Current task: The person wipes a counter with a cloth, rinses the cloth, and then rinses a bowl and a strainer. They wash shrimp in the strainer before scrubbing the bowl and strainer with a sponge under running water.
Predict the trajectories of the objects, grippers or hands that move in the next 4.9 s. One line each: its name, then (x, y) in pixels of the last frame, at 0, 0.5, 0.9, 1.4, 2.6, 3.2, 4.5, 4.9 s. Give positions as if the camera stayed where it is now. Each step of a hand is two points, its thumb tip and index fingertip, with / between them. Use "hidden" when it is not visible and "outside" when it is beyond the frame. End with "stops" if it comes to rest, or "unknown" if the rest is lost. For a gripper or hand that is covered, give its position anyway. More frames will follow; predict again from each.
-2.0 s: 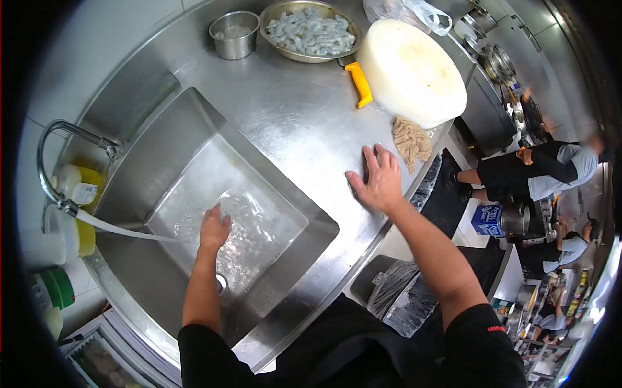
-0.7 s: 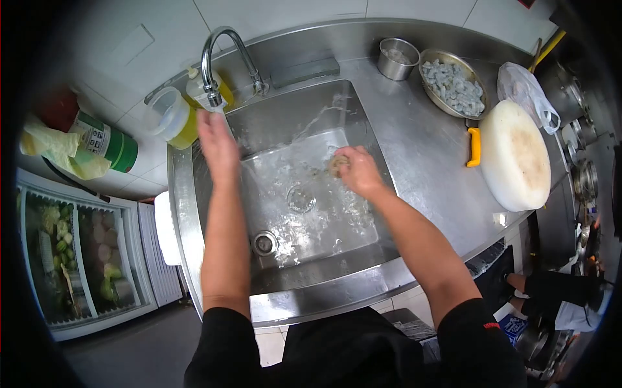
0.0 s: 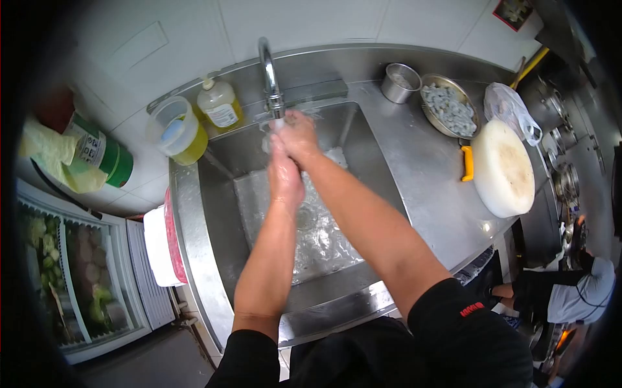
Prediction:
brown cloth: (275, 136) (285, 174) (328, 182) (377, 191) (449, 204) (475, 232) (191, 243) (270, 170)
left hand: (265, 133)/(286, 127) (296, 169)/(299, 170) (304, 194)/(290, 179) (349, 166)/(343, 165) (429, 260)/(430, 252) (471, 262)/(468, 261) (187, 245)/(185, 243) (261, 161)/(271, 162)
right hand: (273, 122)/(280, 121) (269, 148)/(265, 152) (293, 145)/(290, 160) (415, 175)/(389, 183) (427, 216)/(431, 196) (477, 229)/(481, 212) (204, 257)/(201, 250) (266, 152)/(266, 154)

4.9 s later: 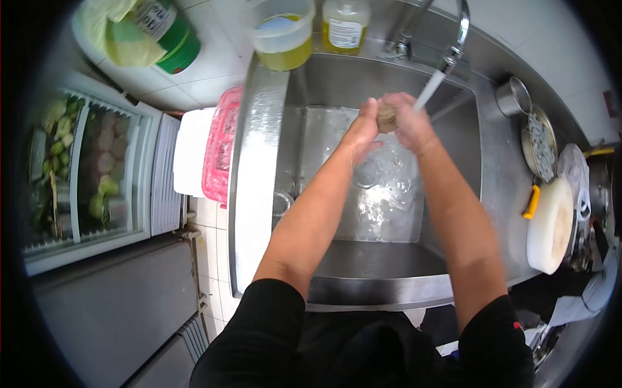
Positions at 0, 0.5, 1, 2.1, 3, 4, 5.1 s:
brown cloth: (386, 117) (386, 146) hidden (462, 212) (493, 198) (460, 134) (366, 160)
round metal drain plug: (282, 204) (282, 204) (282, 204) (311, 208) hidden hidden hidden
left hand: (373, 103)/(381, 108) (385, 119)/(384, 120) (370, 105)/(368, 107) (332, 195)/(333, 184) (366, 136)/(364, 138) (403, 68)/(397, 74) (378, 146)/(374, 152)
right hand: (387, 95)/(384, 97) (390, 117)/(385, 119) (384, 113)/(379, 122) (468, 181)/(476, 182) (494, 198)/(510, 194) (475, 135)/(483, 123) (399, 153)/(398, 152)

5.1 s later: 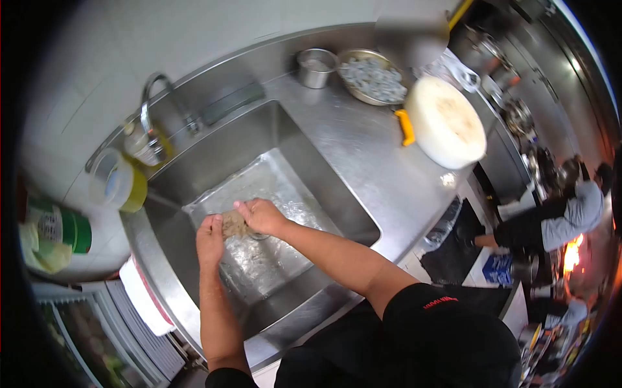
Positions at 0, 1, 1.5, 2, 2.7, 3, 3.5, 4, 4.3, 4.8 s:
brown cloth: (234, 224) (407, 130) (376, 182) (374, 169) (394, 169) (387, 177) stops
left hand: (219, 216)/(224, 220) (406, 91)/(397, 87) (324, 151)/(324, 158) (345, 164)/(351, 155) (401, 187)/(396, 179) (353, 259)/(347, 253) (334, 327)/(320, 292) (329, 329)/(329, 295) (324, 331)/(325, 292) (330, 332)/(333, 292)
right hand: (234, 209)/(241, 205) (442, 144)/(443, 131) (399, 220)/(401, 212) (400, 214)/(402, 206) (410, 240)/(425, 217) (403, 254)/(414, 238) (391, 293)/(394, 275) (388, 345)/(391, 343) (388, 385)/(391, 382) (393, 379)/(393, 380)

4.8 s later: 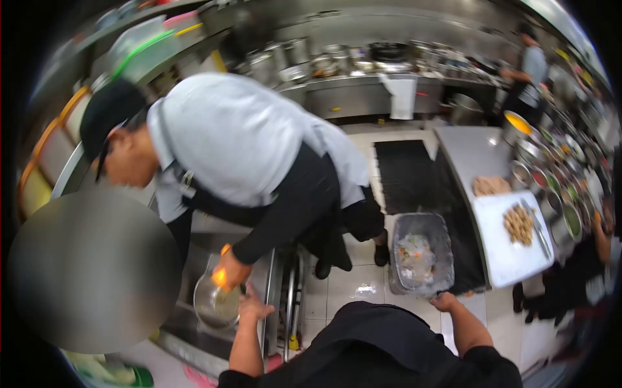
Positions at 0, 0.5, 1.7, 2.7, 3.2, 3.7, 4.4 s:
steel mixing bowl: (220, 300) (220, 300) (220, 300) (220, 300) (220, 300) (229, 303) (193, 300)
left hand: (274, 309)/(245, 283) (269, 334)/(251, 324) (275, 343)/(252, 333) (150, 291)/(152, 289) (156, 290)/(157, 287) (242, 323)/(246, 324) (171, 297)/(169, 282)
right hand: (429, 303)/(437, 303) (419, 286)/(421, 284) (374, 288)/(377, 286) (282, 287)/(286, 283) (258, 277)/(254, 270) (271, 277)/(263, 259) (273, 280)/(266, 259)

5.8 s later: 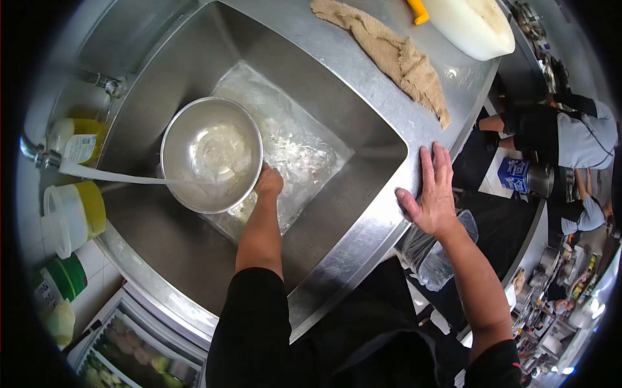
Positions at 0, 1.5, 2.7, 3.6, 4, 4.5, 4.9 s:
brown cloth: (391, 56) (391, 56) (382, 36) outside stops
yellow-handled cleaver: (418, 10) (418, 10) (418, 10) (415, 3) outside stops
left hand: (274, 171)/(258, 161) (153, 158)/(162, 160) (418, 85)/(409, 61) (429, 22)/(414, 7) (404, 8)/outside outside outside
right hand: (400, 194)/(427, 150) (401, 193)/(429, 148) (446, 120)/(441, 88) (501, 2)/outside outside outside outside

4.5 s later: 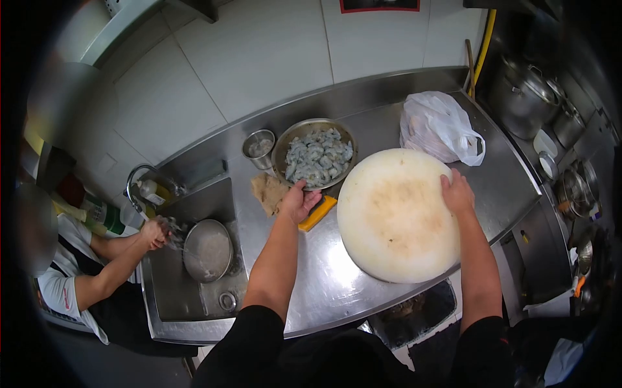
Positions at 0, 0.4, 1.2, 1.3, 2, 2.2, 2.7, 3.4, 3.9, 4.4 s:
metal strainer of shrimp: (315, 154) (319, 147) (186, 246) (178, 249) (170, 234) (175, 235) (177, 241) (181, 253) (177, 247) (178, 235)
left hand: (304, 181)/(309, 181) (306, 165)/(298, 160) (181, 271)/(178, 261) (174, 274)/(171, 265) (164, 260)/(162, 250) (168, 262)/(166, 251) (171, 265)/(167, 255) (173, 275)/(170, 263) (167, 269)/(166, 256) (162, 257)/(159, 245)
right hand: (444, 177)/(455, 169) (444, 176)/(455, 169) (253, 197)/(249, 177) (185, 210)/(179, 191) (164, 258)/(156, 232) (178, 251)/(169, 229) (179, 262)/(183, 230) (198, 263)/(186, 240) (168, 253)/(172, 237) (191, 245)/(196, 240)

